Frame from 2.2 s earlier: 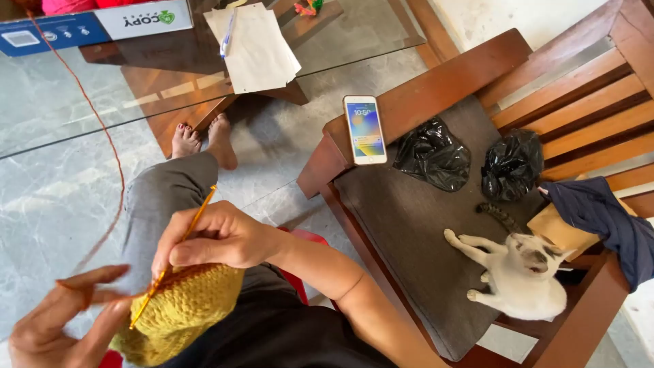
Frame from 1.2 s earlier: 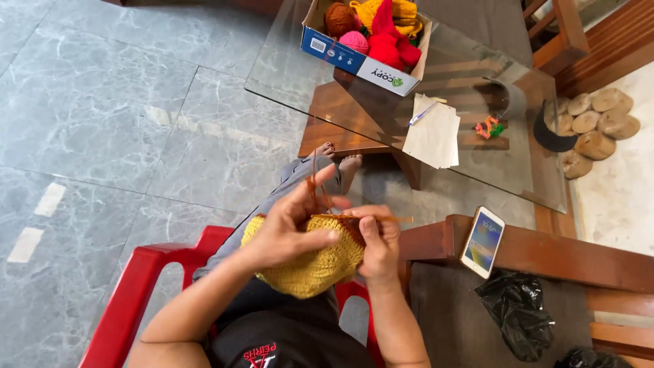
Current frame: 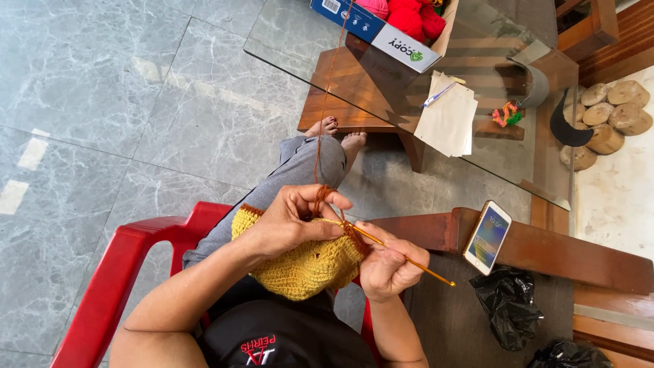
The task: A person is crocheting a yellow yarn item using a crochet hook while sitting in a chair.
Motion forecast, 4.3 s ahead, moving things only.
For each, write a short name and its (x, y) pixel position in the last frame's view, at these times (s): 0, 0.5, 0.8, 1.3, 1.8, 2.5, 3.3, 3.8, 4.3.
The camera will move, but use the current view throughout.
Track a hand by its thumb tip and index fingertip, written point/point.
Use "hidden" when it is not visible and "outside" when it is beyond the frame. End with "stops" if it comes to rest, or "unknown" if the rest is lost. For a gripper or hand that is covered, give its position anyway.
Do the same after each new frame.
yellow crocheted hat with rust edging: (301, 261) (298, 265) (296, 266) (296, 263) (297, 268) (298, 269) (301, 167) stops
gold crochet hook: (393, 250) (375, 228) (365, 231) (387, 253) (392, 231) (391, 235) (370, 177) (375, 191) (349, 207)
rust-orange yarn strand: (319, 164) (310, 158) (315, 160) (310, 161) (313, 166) (319, 164) (277, 147) (296, 149) (291, 153)
left hand: (344, 236)/(349, 207) (355, 234)/(323, 153) (348, 235)/(325, 159) (328, 236)/(340, 168) (334, 254)/(345, 177) (324, 251)/(350, 190) (306, 204)/(305, 176) (322, 199)/(297, 128) (323, 216)/(309, 152)
right hand: (403, 257)/(391, 247) (369, 229)/(362, 222) (361, 236)/(359, 227) (399, 259)/(384, 247) (411, 232)/(393, 230) (408, 238)/(391, 236) (371, 175)/(362, 180) (379, 186)/(367, 189) (339, 199)/(334, 201)

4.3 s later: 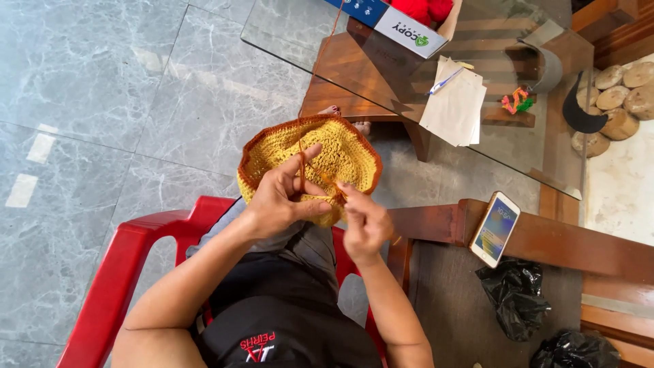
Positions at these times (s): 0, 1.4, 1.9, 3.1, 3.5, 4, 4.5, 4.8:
gold crochet hook: (358, 206) (378, 208) (379, 198) (377, 202) (341, 236) (366, 230) (381, 215) (357, 211)
left hand: (331, 214)/(320, 148) (325, 210)/(331, 173) (297, 182)/(311, 177) (322, 218)/(319, 147) (325, 209)/(318, 146) (325, 212)/(323, 157) (329, 217)/(329, 159) (339, 216)/(329, 159)
right hand: (349, 198)/(343, 199) (376, 209)/(369, 209) (375, 196)/(368, 197) (366, 200)/(363, 204) (325, 214)/(324, 214) (349, 220)/(347, 215) (378, 212)/(370, 215) (344, 205)/(348, 203)

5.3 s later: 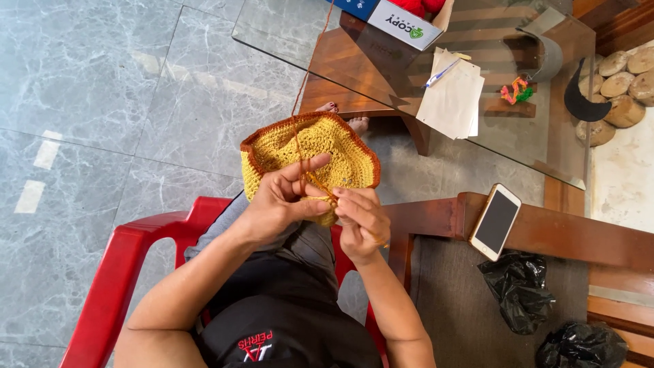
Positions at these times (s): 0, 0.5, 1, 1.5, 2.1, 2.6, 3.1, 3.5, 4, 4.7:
gold crochet hook: (347, 210) (380, 204) (379, 195) (359, 215) (377, 219) (370, 210) (363, 212) (361, 218) (374, 195) (340, 222)
rust-orange yarn strand: (298, 151) (292, 152) (253, 120) (315, 139) (309, 145) (312, 147) (311, 147) (306, 148) (309, 150) (308, 154)
left hand: (330, 209)/(327, 156) (322, 204)/(324, 171) (290, 171)/(273, 179) (334, 205)/(312, 143) (317, 208)/(327, 153) (338, 216)/(336, 159) (331, 212)/(328, 158) (324, 212)/(323, 158) (326, 214)/(330, 164) (327, 217)/(325, 169)
right hand: (337, 208)/(336, 205) (380, 203)/(374, 203) (374, 194)/(369, 194) (344, 207)/(345, 205) (371, 215)/(366, 212) (359, 203)/(358, 203) (357, 204)/(345, 195) (348, 210)/(345, 207) (376, 195)/(368, 195) (335, 217)/(328, 213)

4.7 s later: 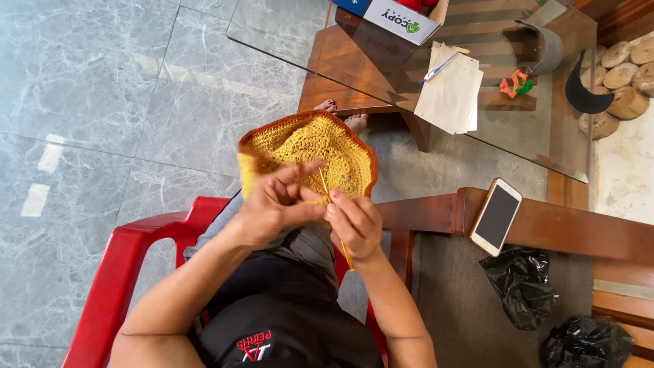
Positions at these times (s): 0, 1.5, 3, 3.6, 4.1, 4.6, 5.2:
gold crochet hook: (337, 220) (379, 190) (382, 211) (355, 213) (384, 213) (364, 199) (381, 194)
rust-orange yarn strand: (305, 151) (280, 112) (308, 141) (322, 138) (315, 145) (316, 144) (310, 165)
left hand: (325, 214)/(323, 166) (311, 172)/(285, 171) (323, 208)/(321, 152) (339, 213)/(326, 154) (318, 215)/(333, 166) (341, 224)/(341, 165) (304, 193)/(300, 222)
right hand: (332, 214)/(325, 210) (378, 189)/(372, 191) (377, 210)/(371, 209) (341, 208)/(343, 207) (380, 213)/(374, 209) (357, 195)/(353, 195) (381, 193)/(375, 196)

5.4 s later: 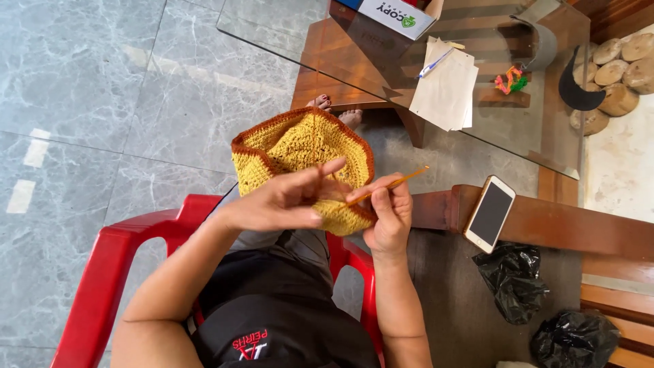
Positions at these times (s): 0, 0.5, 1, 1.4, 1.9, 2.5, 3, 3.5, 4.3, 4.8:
gold crochet hook: (383, 187) (361, 201) (383, 199) (338, 201) (381, 208) (353, 213) (381, 216) (367, 199) (387, 199) (352, 205)
rust-orange yarn strand: (314, 148) (309, 140) (304, 143) (310, 147) (297, 142) (316, 143) (300, 145) (310, 148) (317, 154) (314, 141)
left hand: (323, 223)/(351, 171) (331, 207)/(325, 152) (326, 212)/(326, 159) (328, 206)/(322, 158) (319, 202)/(318, 167) (336, 203)/(327, 155) (325, 204)/(326, 172) (331, 213)/(329, 188) (334, 228)/(348, 174) (333, 199)/(327, 156)
right hand: (381, 188)/(375, 191) (355, 196)/(355, 193) (382, 195)/(380, 199) (334, 207)/(333, 206) (378, 208)/(371, 210) (343, 210)/(341, 208) (377, 214)/(368, 207) (367, 197)/(364, 196) (384, 199)/(379, 196) (344, 203)/(344, 201)

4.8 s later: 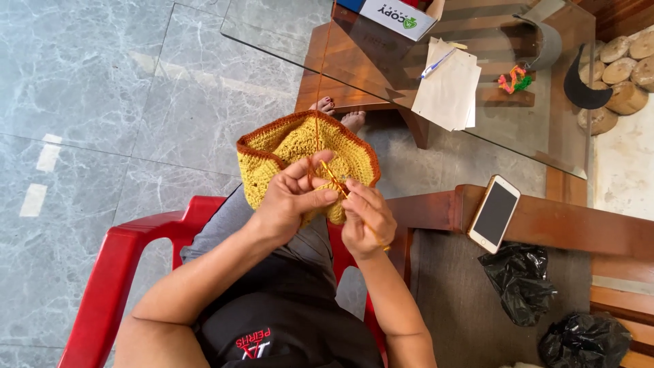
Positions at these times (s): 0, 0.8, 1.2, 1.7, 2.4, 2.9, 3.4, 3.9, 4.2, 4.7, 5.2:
yellow crocheted hat with rust edging: (308, 162) (302, 168) (303, 166) (308, 177) (316, 176) (315, 182) (306, 189) (298, 174) stops
gold crochet hook: (354, 204) (388, 215) (372, 205) (375, 191) (380, 189) (384, 179) (383, 199) (380, 196) (382, 200) (373, 193) (378, 191)
rust-orange yarn strand: (316, 141) (312, 150) (308, 142) (232, 101) (264, 132) (262, 156) (269, 111) (248, 151) (284, 119) (328, 177) (312, 158)
left hand: (334, 198)/(329, 156) (325, 221)/(322, 199) (342, 213)/(329, 143) (220, 126)/(220, 112) (281, 271)/(280, 252) (296, 209)/(314, 205) (288, 159)/(278, 148) (254, 141)/(256, 127) (319, 226)/(338, 199) (319, 223)/(338, 144) (318, 233)/(321, 144)
right hand: (345, 202)/(345, 201) (386, 216)/(380, 212) (367, 201)/(366, 200) (367, 194)/(367, 196) (373, 193)/(372, 195) (382, 182)/(377, 185) (368, 212)/(363, 216) (371, 201)/(365, 203) (370, 208)/(366, 208) (369, 196)/(365, 199) (375, 192)/(372, 193)

